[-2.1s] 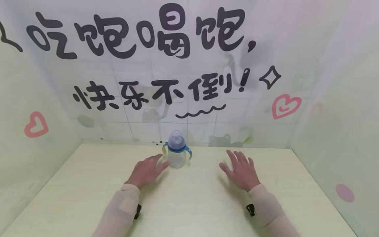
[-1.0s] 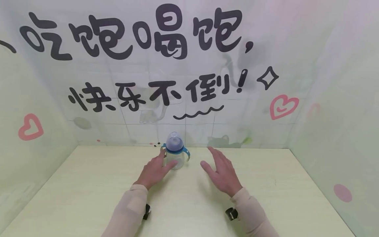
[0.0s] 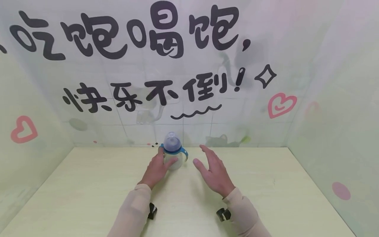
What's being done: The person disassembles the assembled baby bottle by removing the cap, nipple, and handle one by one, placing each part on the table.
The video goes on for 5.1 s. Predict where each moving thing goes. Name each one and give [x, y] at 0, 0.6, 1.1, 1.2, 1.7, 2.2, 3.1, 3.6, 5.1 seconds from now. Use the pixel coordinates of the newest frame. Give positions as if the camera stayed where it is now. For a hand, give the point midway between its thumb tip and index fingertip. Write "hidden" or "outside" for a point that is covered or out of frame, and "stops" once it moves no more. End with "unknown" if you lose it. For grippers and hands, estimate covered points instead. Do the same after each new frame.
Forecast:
clear baby bottle body: [174, 161] [173, 163] [177, 167] [178, 168] [180, 171] [181, 174] stops
translucent bottle cap: [172, 140] [173, 142] [178, 144] [179, 146] [188, 153] [193, 159] [194, 160] stops
nipple with dark blue collar: [172, 144] [173, 145] [178, 148] [179, 149] [187, 155] [192, 161] stops
light blue handle ring: [173, 151] [173, 153] [178, 156] [179, 157] [184, 163] [187, 168] stops
left hand: [167, 152] [167, 154] [172, 156] [173, 157] [177, 164] [180, 168] stops
right hand: [192, 152] [190, 153] [190, 153] [189, 153] [189, 154] [189, 158] stops

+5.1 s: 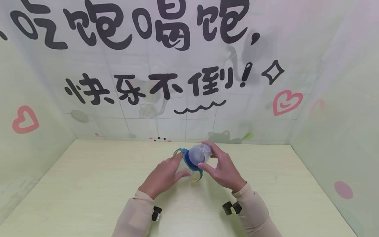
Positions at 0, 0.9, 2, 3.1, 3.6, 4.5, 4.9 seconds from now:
translucent bottle cap: [200, 154] [218, 143] [212, 152] [211, 159] [212, 164] [212, 168] [213, 168]
right hand: [194, 154] [212, 144] [206, 151] [206, 157] [205, 161] [205, 167] [206, 167]

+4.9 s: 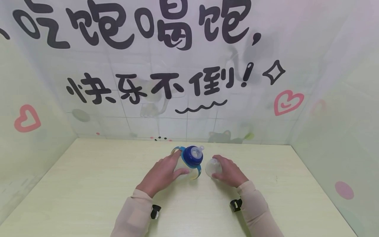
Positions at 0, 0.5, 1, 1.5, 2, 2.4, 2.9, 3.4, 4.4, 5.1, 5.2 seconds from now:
nipple with dark blue collar: [194, 155] [194, 155] [194, 155] [196, 154] [199, 155] [200, 155] stops
right hand: [207, 166] [207, 167] [206, 154] [196, 152] [193, 157] stops

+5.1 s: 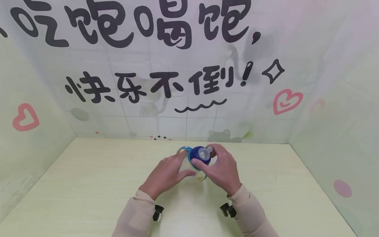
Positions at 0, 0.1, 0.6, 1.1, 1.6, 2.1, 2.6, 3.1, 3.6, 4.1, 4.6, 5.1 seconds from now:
light blue handle ring: [194, 161] [194, 161] [194, 162] [195, 163] [196, 165] [197, 163] [196, 160] [195, 160] [195, 161] [197, 163] [200, 166] [201, 165]
left hand: [187, 163] [187, 163] [188, 164] [190, 165] [191, 166] [191, 166] [189, 163] [189, 164] [189, 164] [192, 166] [195, 167] [196, 167]

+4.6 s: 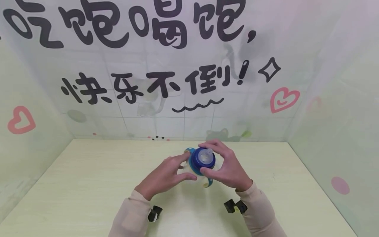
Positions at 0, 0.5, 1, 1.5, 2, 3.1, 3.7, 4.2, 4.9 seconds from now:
nipple with dark blue collar: [204, 159] [206, 157] [213, 149] [222, 146] [225, 151] [226, 158] [227, 161] stops
right hand: [193, 157] [196, 156] [204, 148] [213, 145] [216, 149] [219, 156] stops

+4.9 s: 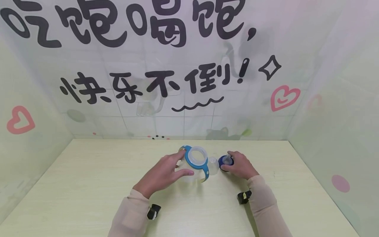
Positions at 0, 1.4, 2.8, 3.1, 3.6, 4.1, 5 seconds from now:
light blue handle ring: [196, 159] [197, 158] [203, 153] [211, 147] [219, 145] [223, 145] [231, 150]
right hand: [220, 158] [193, 159] [198, 155] [206, 151] [214, 147] [217, 148] [225, 151]

